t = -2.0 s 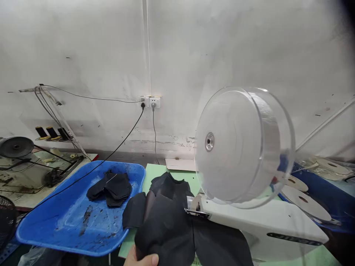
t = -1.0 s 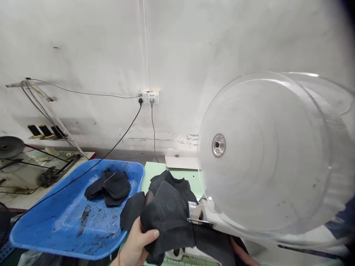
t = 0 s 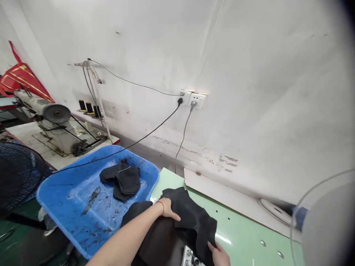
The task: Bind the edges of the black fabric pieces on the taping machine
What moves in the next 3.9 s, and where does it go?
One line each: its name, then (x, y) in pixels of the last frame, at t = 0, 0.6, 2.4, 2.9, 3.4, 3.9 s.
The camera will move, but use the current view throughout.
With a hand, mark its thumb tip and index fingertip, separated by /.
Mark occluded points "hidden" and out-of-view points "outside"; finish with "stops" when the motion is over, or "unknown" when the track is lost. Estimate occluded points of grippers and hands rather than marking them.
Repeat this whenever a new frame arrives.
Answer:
black fabric piece: (194, 218) (187, 213) (185, 224) stops
black fabric piece: (158, 236) (145, 246) outside hidden hidden hidden
left hand: (179, 218)/(174, 209) (143, 217)/(143, 222) (156, 235)/(162, 234) outside outside outside
right hand: (209, 236)/(210, 240) (199, 238)/(198, 235) (168, 242)/(172, 231) unknown

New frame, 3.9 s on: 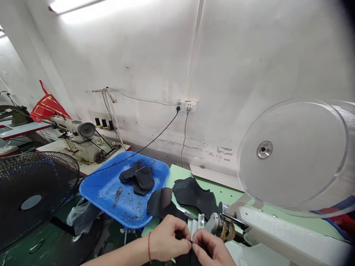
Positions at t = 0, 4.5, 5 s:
black fabric piece: (187, 258) (201, 194) (197, 196)
black fabric piece: (165, 206) (165, 206) (171, 218)
left hand: (187, 246)/(188, 248) (187, 186)/(183, 183) (175, 216)/(177, 209)

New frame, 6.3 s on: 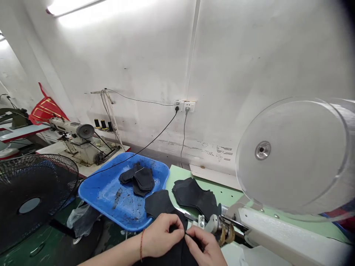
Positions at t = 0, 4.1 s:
black fabric piece: (177, 253) (207, 198)
left hand: (181, 233)/(182, 237) (195, 196)/(197, 194)
right hand: (185, 233)/(186, 244) (258, 230)/(259, 226)

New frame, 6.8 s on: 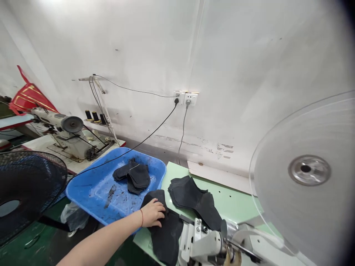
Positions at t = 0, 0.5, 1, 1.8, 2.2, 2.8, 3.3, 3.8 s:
black fabric piece: (164, 227) (163, 228) (162, 230) outside outside outside outside outside
left hand: (164, 228)/(168, 217) (162, 224)/(162, 224) (165, 221)/(169, 218) outside outside outside outside (226, 257)/(211, 257)

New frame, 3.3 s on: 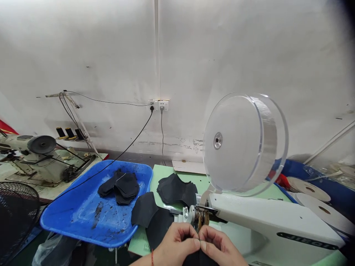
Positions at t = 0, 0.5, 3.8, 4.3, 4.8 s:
black fabric piece: (197, 259) (198, 241) (182, 189) (180, 192) (180, 192)
black fabric piece: (152, 218) (152, 218) (152, 218) (156, 223) (156, 230)
left hand: (199, 246)/(194, 248) (197, 219)/(187, 224) (171, 191)/(169, 189) (154, 218)/(160, 209) (160, 228)/(163, 231)
right hand: (199, 240)/(205, 247) (219, 230)/(217, 232) (195, 206)/(200, 210) unknown

